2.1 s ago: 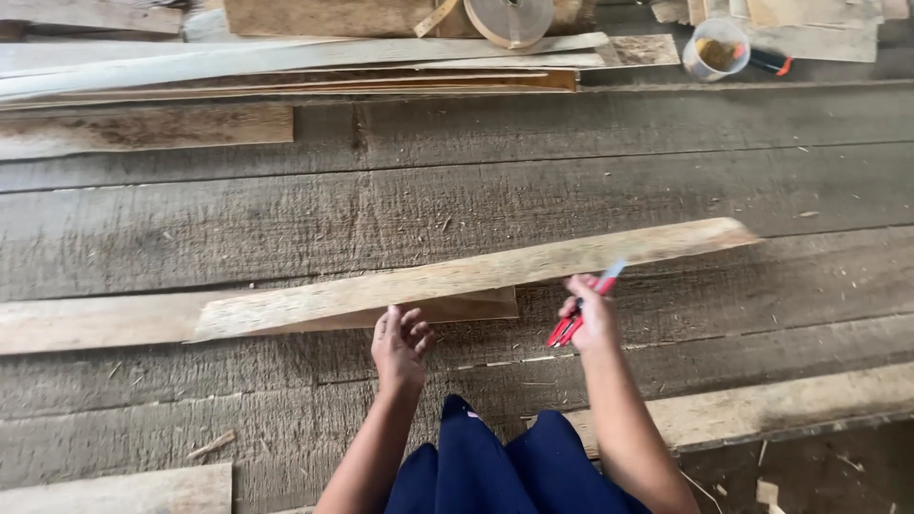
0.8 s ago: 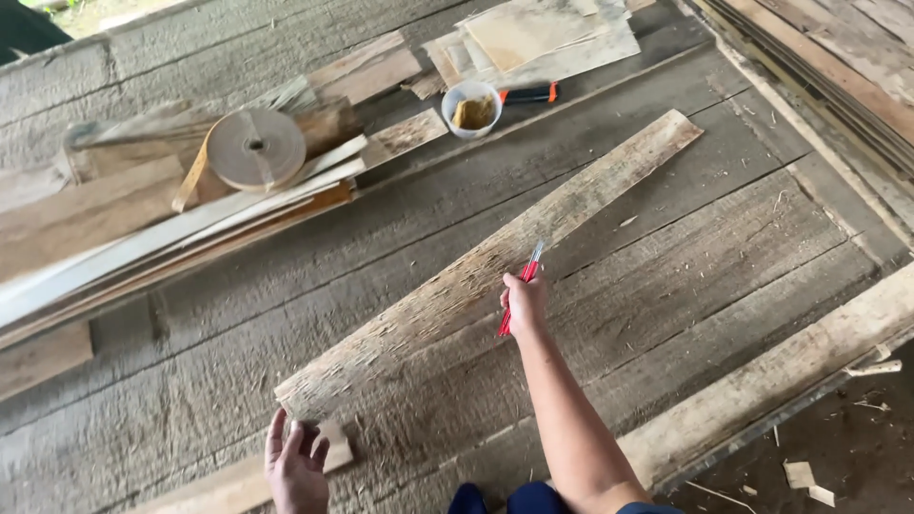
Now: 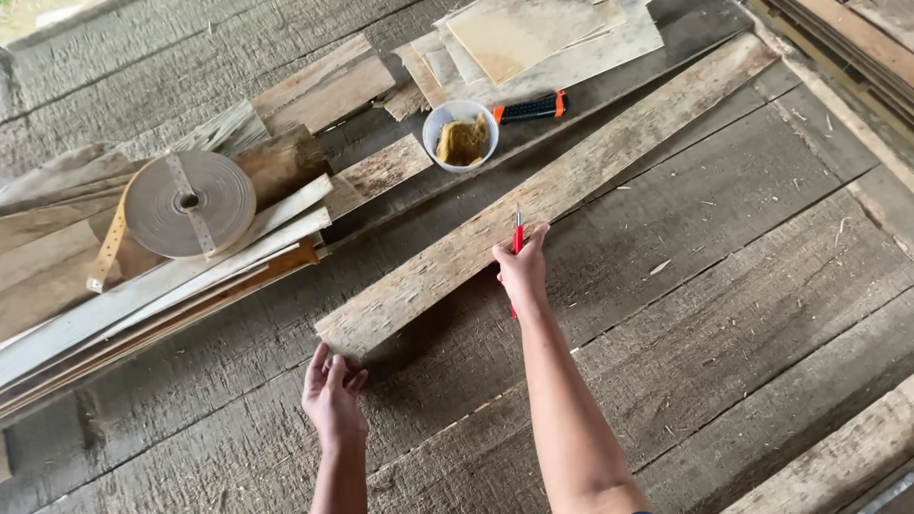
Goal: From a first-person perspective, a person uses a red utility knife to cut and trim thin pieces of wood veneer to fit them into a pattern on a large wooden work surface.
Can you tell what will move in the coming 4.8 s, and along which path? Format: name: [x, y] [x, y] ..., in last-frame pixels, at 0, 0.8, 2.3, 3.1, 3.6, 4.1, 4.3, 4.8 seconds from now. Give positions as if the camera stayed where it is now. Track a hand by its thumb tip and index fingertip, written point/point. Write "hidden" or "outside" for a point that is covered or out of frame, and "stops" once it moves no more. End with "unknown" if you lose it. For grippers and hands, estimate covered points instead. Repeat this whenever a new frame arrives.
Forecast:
red utility knife: [517, 257] [516, 231] [533, 185] [535, 177] [533, 182] [519, 253] [441, 374] outside
long rough speckled veneer strip: [550, 196] [520, 177] [524, 163] [537, 158] [538, 160] [357, 301] stops
left hand: [336, 360]/[324, 343] [326, 313]/[311, 299] [347, 305]/[308, 286] [346, 304]/[308, 284] [346, 302]/[307, 282] [345, 330]/[300, 302] [341, 447]/[322, 427] outside
right hand: [499, 246]/[548, 225] [491, 228]/[533, 208] [509, 210]/[543, 184] [506, 201]/[540, 184] [510, 191]/[545, 173] [502, 256]/[508, 245] [414, 366]/[435, 363] outside

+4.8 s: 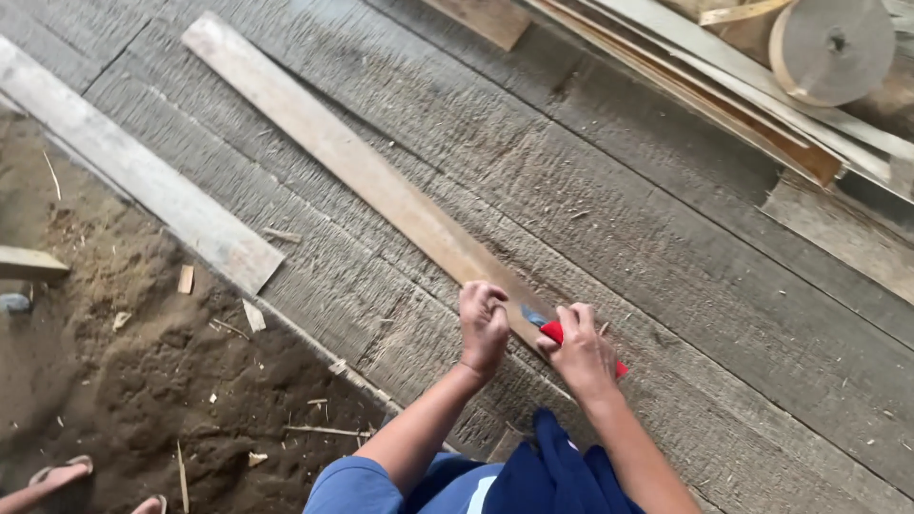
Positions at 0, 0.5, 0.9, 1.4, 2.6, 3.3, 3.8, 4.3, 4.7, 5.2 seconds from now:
red utility knife: [564, 337] [679, 386] [588, 375] [580, 386] [523, 406] [531, 417] [547, 415] [547, 413] [520, 465] [507, 438]
smooth tan veneer strip with reddish end: [368, 177] [428, 240] [526, 348] [502, 378] [406, 378] [443, 401] [452, 395] [443, 387] [459, 398] [478, 406]
left hand: [496, 308]/[504, 303] [452, 260]/[446, 273] [543, 360]/[535, 352] [453, 322]/[453, 331] [388, 333]/[390, 289] [394, 345]/[391, 290] [397, 347]/[413, 312] [400, 345]/[415, 310] [471, 423]/[498, 385] [480, 437]/[509, 390]
right hand: [537, 343]/[557, 312] [654, 403]/[649, 389] [574, 377]/[582, 356] [558, 384]/[569, 381] [498, 407]/[513, 415] [508, 415]/[531, 410] [530, 419]/[543, 414] [527, 415]/[542, 410] [525, 441]/[530, 442] [500, 435]/[511, 439]

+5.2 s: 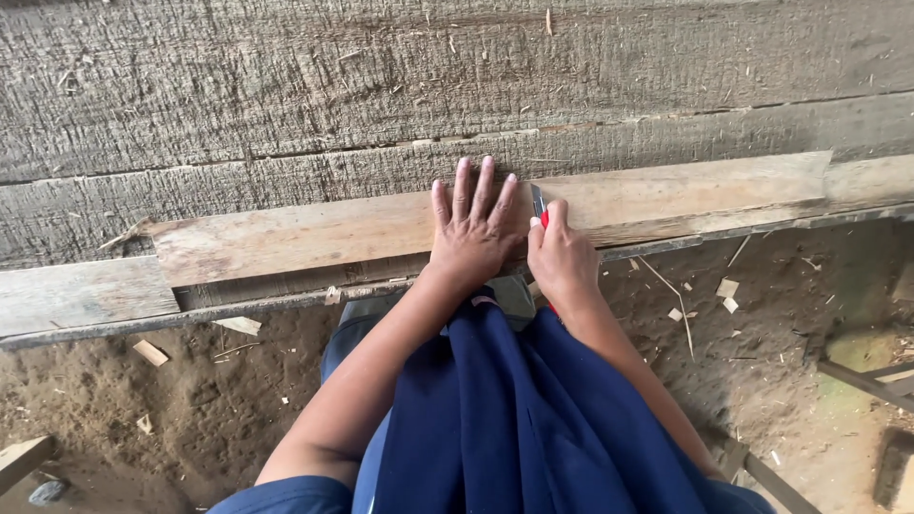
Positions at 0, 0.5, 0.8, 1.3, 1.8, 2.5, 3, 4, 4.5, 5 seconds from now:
red utility knife: [544, 220] [546, 246] [548, 268] [542, 262] [548, 238] [556, 272] [550, 293] [560, 263] [566, 311] [551, 252]
right hand: [536, 223]/[548, 218] [535, 216]/[545, 209] [537, 242]/[548, 234] [537, 278]/[548, 268] [537, 211]/[543, 209] [534, 232]/[545, 224] [538, 273]/[544, 264] [537, 225]/[547, 226] [546, 262]/[553, 262] [530, 209]/[542, 209]

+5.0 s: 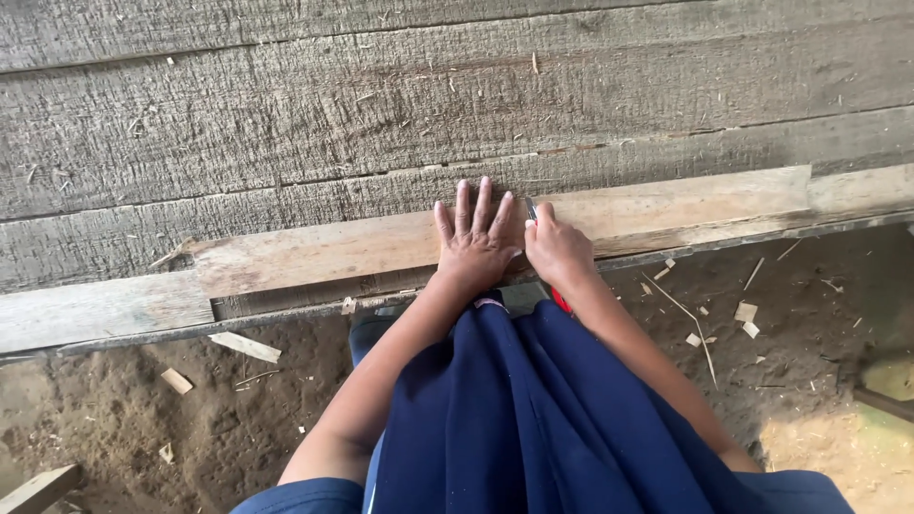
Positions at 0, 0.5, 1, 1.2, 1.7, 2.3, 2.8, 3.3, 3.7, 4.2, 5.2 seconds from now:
red utility knife: [547, 260] [560, 289] [570, 259] [562, 136] [585, 123] stops
smooth tan veneer strip with reddish end: [503, 230] [505, 226] [505, 228] [508, 231] [519, 216] [365, 245] [371, 245] [382, 254] [378, 269] [370, 269] [364, 273]
short tan veneer piece: hidden hidden hidden hidden hidden [786, 52] [598, 102] stops
left hand: [518, 255]/[509, 198] [518, 252]/[509, 195] [517, 253]/[509, 197] [504, 245]/[509, 200] [533, 189]/[521, 197] [514, 188]/[515, 193] [415, 229]/[422, 199] [361, 263]/[353, 230] [365, 269]/[349, 243] [358, 280]/[341, 247] [465, 278]/[470, 249]
right hand: [528, 223]/[539, 224] [532, 244]/[546, 243] [554, 250]/[556, 242] [558, 149]/[556, 108] [553, 194]/[572, 190] [569, 116]/[574, 85] [500, 207]/[489, 175] [466, 267]/[439, 213] [468, 267]/[442, 228] [508, 236]/[497, 223] [544, 251]/[546, 221]

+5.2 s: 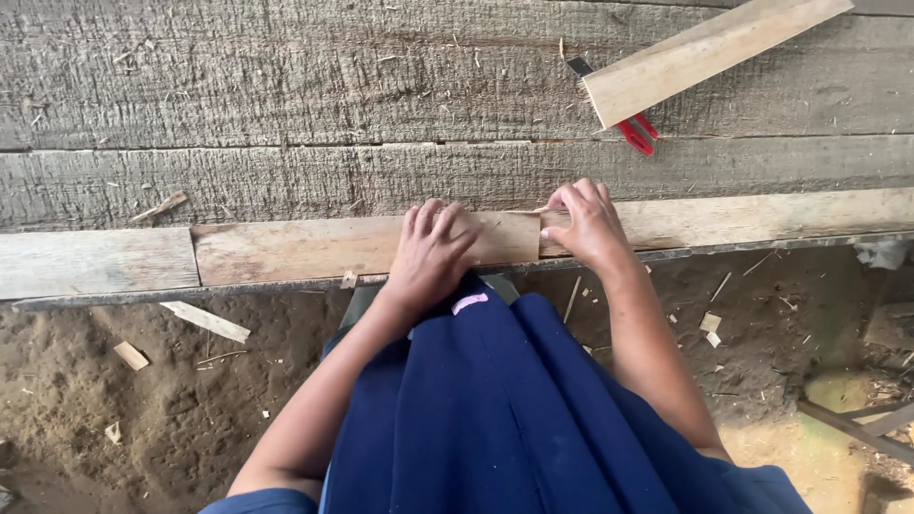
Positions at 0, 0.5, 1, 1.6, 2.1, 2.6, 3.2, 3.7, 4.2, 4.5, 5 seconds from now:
red utility knife: [623, 121] [623, 121] [623, 121] [609, 121] [632, 149] [752, 120] [714, 2] outside outside outside outside
short tan veneer piece: [714, 50] [714, 50] [714, 50] [714, 50] [720, 47] [727, 43] [548, 29] outside outside outside outside
left hand: [470, 261]/[480, 230] [473, 257]/[478, 221] [469, 259]/[479, 225] [525, 214]/[520, 202] [600, 98]/[567, 109] [598, 126]/[592, 81] [430, 24]/[436, 0] outside outside outside outside
right hand: [549, 240]/[555, 210] [544, 237]/[559, 215] [543, 227]/[557, 207] [610, 146]/[628, 130] [629, 178]/[633, 154] [726, 149]/[733, 144] outside outside outside outside outside

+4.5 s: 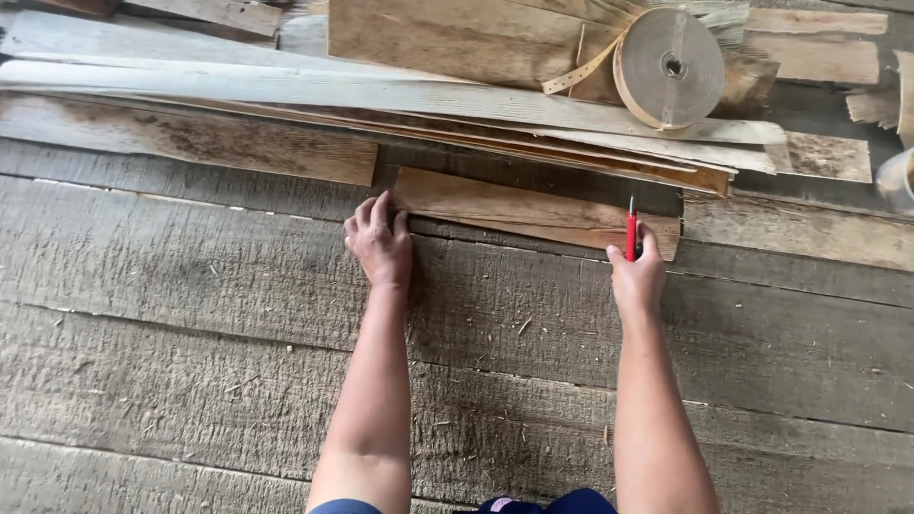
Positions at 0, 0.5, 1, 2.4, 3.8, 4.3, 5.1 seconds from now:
red utility knife: [631, 236] [629, 237] [649, 288] [550, 451] [517, 411] hidden hidden
short tan veneer piece: [534, 211] [529, 219] [520, 340] [537, 450] [446, 416] hidden hidden
bunch of long whitish veneer strips: [371, 93] [371, 93] [371, 93] [371, 93] [371, 93] [398, 88] [398, 76]
left hand: [404, 215]/[388, 194] [399, 216]/[379, 199] [378, 335]/[372, 315] [424, 485]/[396, 433] [453, 308]/[464, 294] [428, 131]/[423, 119] [410, 96]/[409, 109]
right hand: [610, 248]/[636, 226] [612, 248]/[636, 226] [634, 301]/[652, 299] [562, 461]/[561, 446] [488, 204]/[493, 198] [486, 118]/[491, 103] [506, 98]/[503, 96]

